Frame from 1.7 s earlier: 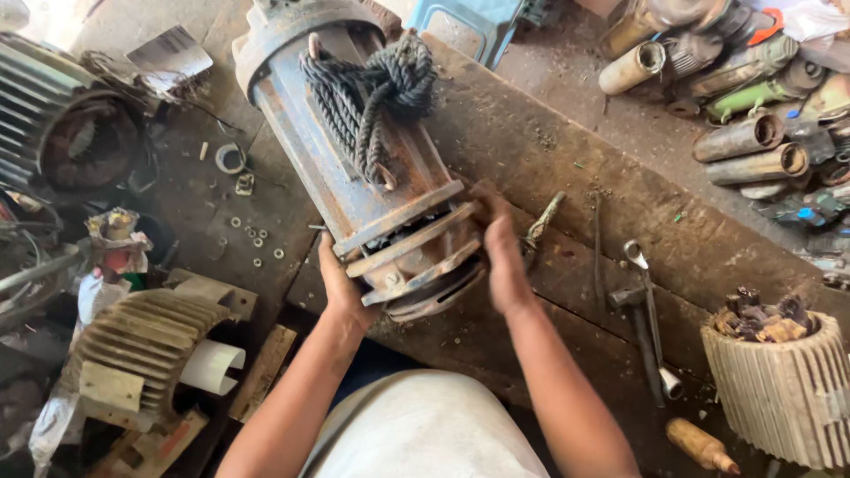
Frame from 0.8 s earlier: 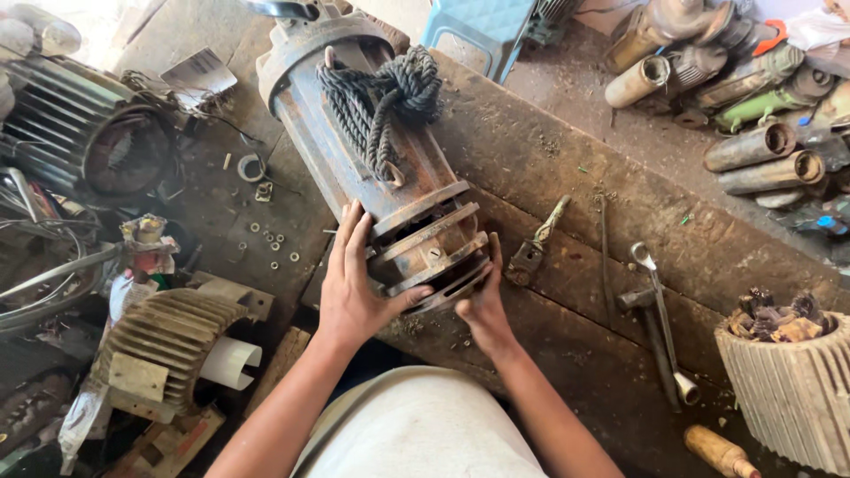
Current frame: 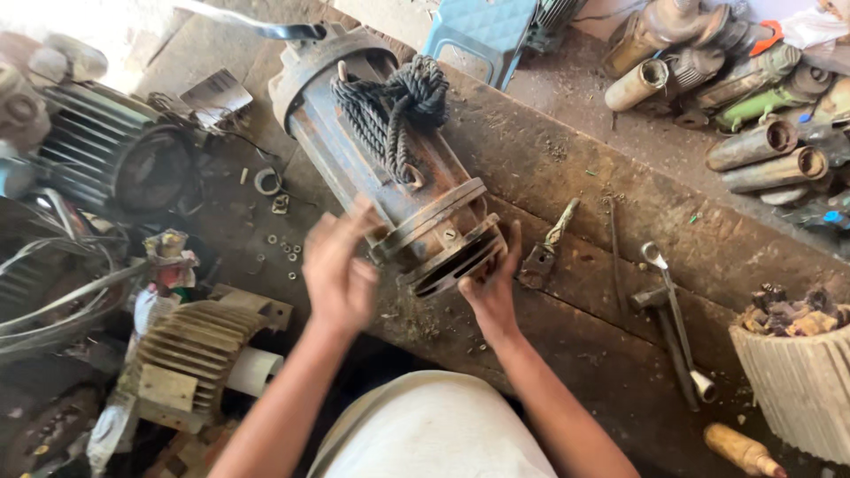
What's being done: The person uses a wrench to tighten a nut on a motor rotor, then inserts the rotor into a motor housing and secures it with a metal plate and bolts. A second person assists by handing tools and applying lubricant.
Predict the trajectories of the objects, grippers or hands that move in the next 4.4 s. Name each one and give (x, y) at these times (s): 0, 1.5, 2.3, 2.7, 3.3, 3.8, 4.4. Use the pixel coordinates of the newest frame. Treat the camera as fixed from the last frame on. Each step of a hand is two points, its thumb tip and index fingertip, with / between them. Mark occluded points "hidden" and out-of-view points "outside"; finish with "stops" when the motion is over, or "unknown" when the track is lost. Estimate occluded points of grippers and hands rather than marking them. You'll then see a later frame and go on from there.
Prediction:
rusty motor housing with tied rope: (375, 138) (517, 249) (522, 262) stops
rotor assembly with end plate and impeller: (448, 247) (587, 353) (616, 385) (620, 384) (622, 384) (603, 366) (607, 375)
left hand: (366, 245)/(355, 203) (433, 169)/(427, 162) (557, 391)/(554, 372) (559, 385)/(560, 367) (559, 386)/(561, 369) stops
right hand: (462, 287)/(519, 220) (545, 393)/(636, 337) (554, 417)/(659, 406) (623, 393)/(620, 342) (635, 444)/(580, 381) (609, 388)/(580, 356) (584, 411)/(646, 348)

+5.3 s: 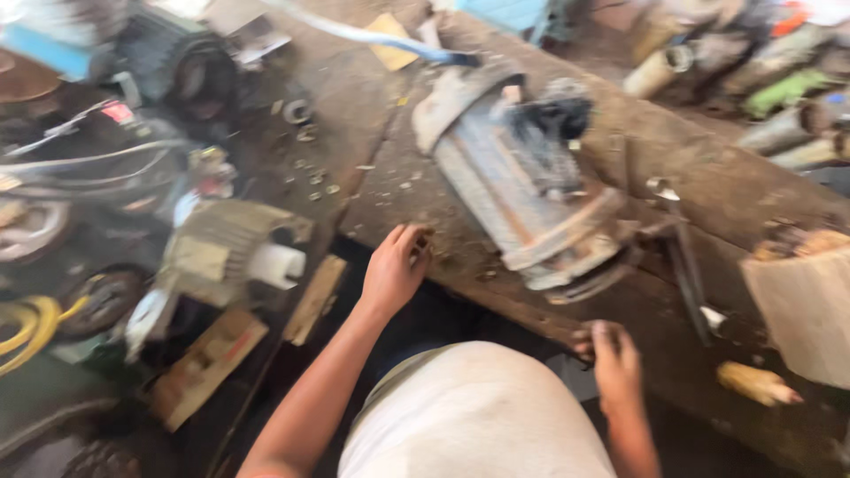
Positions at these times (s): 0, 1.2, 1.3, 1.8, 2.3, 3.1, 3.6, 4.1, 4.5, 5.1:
small metal nut: hidden hidden hidden hidden (568, 302) (615, 218) stops
left hand: (425, 252)/(426, 232) (319, 195)/(307, 183) (322, 192)/(313, 186) (458, 245)/(462, 234) (557, 299)/(544, 281) (471, 298)/(465, 286) (487, 290)/(483, 280) (494, 297)/(490, 289) (490, 299)/(486, 290) (482, 304)/(478, 294)
right hand: (601, 325)/(588, 327) (639, 218)/(629, 213) (639, 201)/(628, 199) (655, 240)/(642, 238) (581, 313)/(590, 295) (623, 220)/(620, 205) (621, 218)/(620, 203) (621, 220)/(626, 206) stops

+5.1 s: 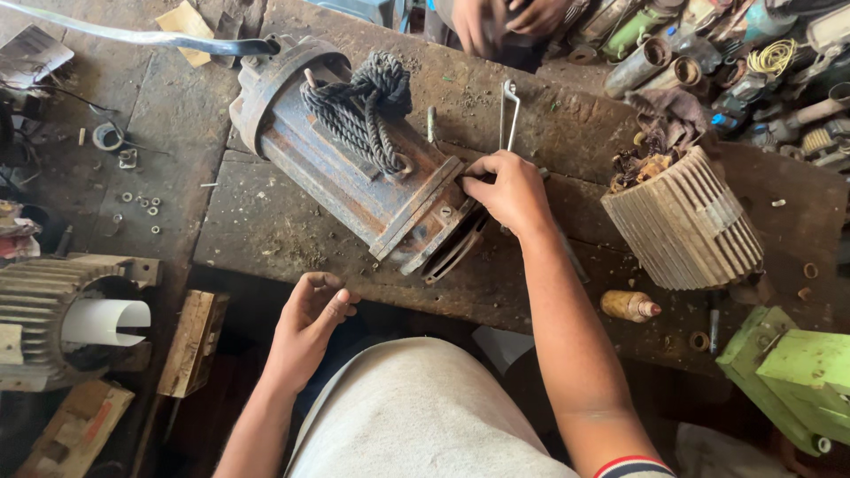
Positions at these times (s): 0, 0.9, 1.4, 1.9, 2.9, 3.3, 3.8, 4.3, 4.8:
left hand: (343, 296)/(342, 286) (357, 295)/(357, 286) (365, 297)/(365, 288) (398, 288)/(395, 282) (387, 283)/(395, 245) (384, 272)/(393, 236) (387, 253)/(388, 231) (397, 240)/(392, 233) (386, 247)/(387, 220)
right hand: (466, 182)/(473, 172) (461, 183)/(460, 176) (459, 181)/(458, 173) (461, 172)/(462, 171) (475, 270)/(481, 260) (457, 291)/(466, 283) (466, 288)/(471, 281) (469, 298)/(473, 291) (467, 304)/(467, 296)

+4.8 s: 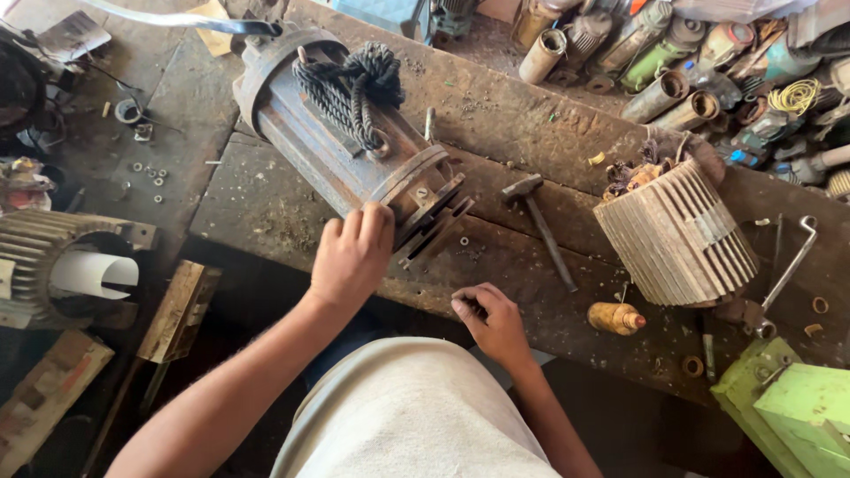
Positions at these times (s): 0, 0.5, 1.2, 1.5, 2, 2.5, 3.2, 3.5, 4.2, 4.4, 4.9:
rotor assembly with end plate and impeller: (430, 215) (430, 215) (430, 215) (430, 215) (430, 215) (430, 215) (430, 215) (430, 215) (430, 215) (432, 233) (439, 235)
left hand: (378, 235)/(380, 209) (333, 265)/(333, 257) (324, 258)/(322, 243) (383, 259)/(391, 251) (398, 252)/(404, 250) (399, 251)/(405, 249) (385, 242)/(377, 212) (370, 253)/(356, 221) (312, 300)/(291, 275) (313, 295)/(293, 272) (298, 273)/(283, 246)
right hand: (455, 303)/(458, 296) (461, 306)/(464, 298) (450, 304)/(453, 294) (429, 308)/(433, 298) (400, 324)/(405, 314) (414, 334)/(421, 323) (435, 312)/(443, 300) (420, 305)/(468, 251) (461, 279)/(492, 244) (423, 290)/(470, 244) (510, 271)/(480, 266)

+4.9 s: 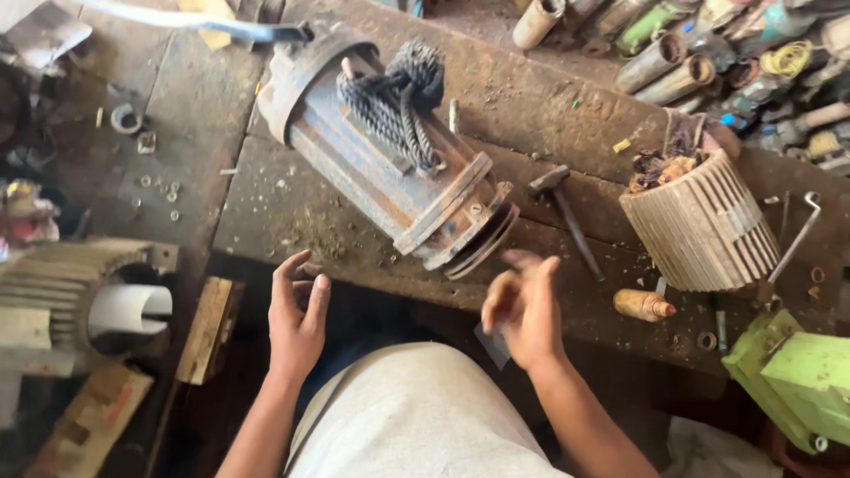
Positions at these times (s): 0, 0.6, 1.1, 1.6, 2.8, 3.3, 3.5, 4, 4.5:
rotor assembly with end plate and impeller: (467, 227) (475, 213) (472, 216) (479, 219) (469, 220) (463, 220) (454, 212) (461, 215) (441, 206)
left hand: (328, 279)/(307, 251) (443, 254)/(443, 191) (445, 250)/(438, 182) (445, 255)/(443, 187) (449, 245)/(408, 215) (443, 247)/(396, 203) stops
right hand: (548, 262)/(510, 256) (505, 220)/(507, 195) (510, 212)/(488, 190) (515, 225)/(492, 208) (429, 273)/(501, 212) (439, 270)/(503, 206) (477, 228)/(481, 200) (445, 259)/(483, 203) (490, 272)/(491, 261)

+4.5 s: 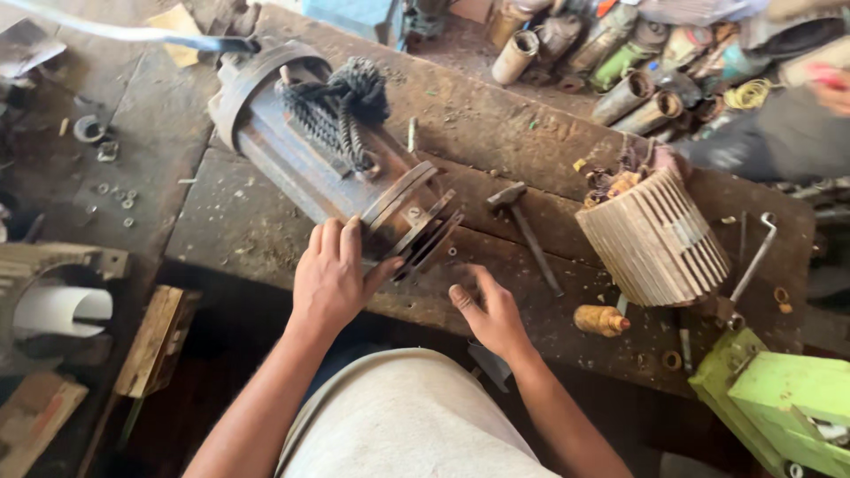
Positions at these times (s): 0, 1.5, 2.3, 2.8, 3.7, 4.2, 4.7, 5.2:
left hand: (399, 263)/(354, 218) (322, 178)/(319, 148) (355, 104)/(355, 94) (355, 104)/(355, 99) (339, 110)/(337, 104) stops
right hand: (452, 287)/(457, 277) (456, 258)/(462, 256) (449, 254)/(454, 257) (451, 259)/(455, 258) (444, 265)/(442, 270) stops

